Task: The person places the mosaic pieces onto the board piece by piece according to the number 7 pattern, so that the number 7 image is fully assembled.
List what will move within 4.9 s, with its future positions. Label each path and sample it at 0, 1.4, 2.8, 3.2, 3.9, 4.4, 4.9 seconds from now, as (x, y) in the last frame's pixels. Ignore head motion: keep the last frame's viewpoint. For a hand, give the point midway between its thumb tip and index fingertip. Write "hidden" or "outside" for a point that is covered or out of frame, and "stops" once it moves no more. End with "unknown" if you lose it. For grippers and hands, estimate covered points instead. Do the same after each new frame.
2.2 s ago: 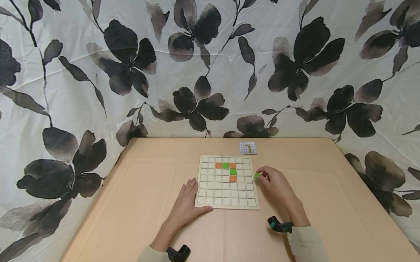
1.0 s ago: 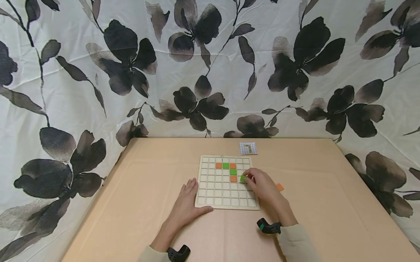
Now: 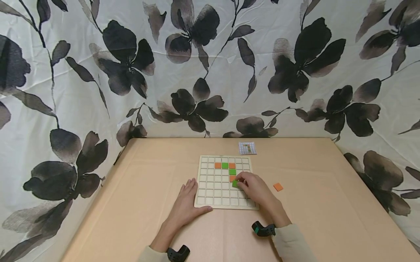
right hand: (234, 184) (230, 192) (236, 187) (239, 184) (244, 183) (250, 186) (257, 187)

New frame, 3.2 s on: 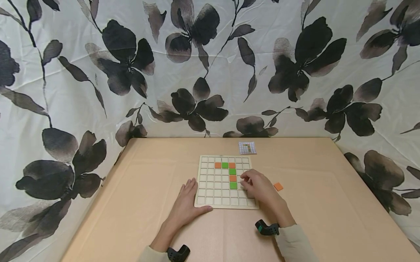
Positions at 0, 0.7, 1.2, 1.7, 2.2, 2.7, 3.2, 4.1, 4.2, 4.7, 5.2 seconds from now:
right hand: (240, 182) (245, 181) (251, 184) (258, 184) (264, 185) (269, 186) (273, 186) stops

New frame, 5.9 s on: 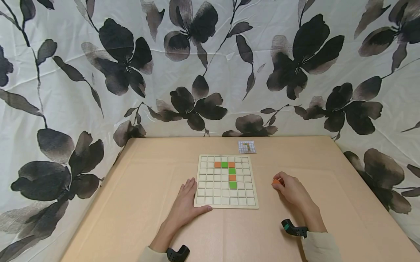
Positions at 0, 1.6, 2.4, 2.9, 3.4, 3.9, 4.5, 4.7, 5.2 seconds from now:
orange square mosaic tile: (276, 182) (265, 181) (254, 182) (247, 184) (242, 183) (238, 185) (237, 187) stops
right hand: (273, 184) (264, 182) (252, 185) (244, 187) (241, 185) (237, 187) (236, 188) stops

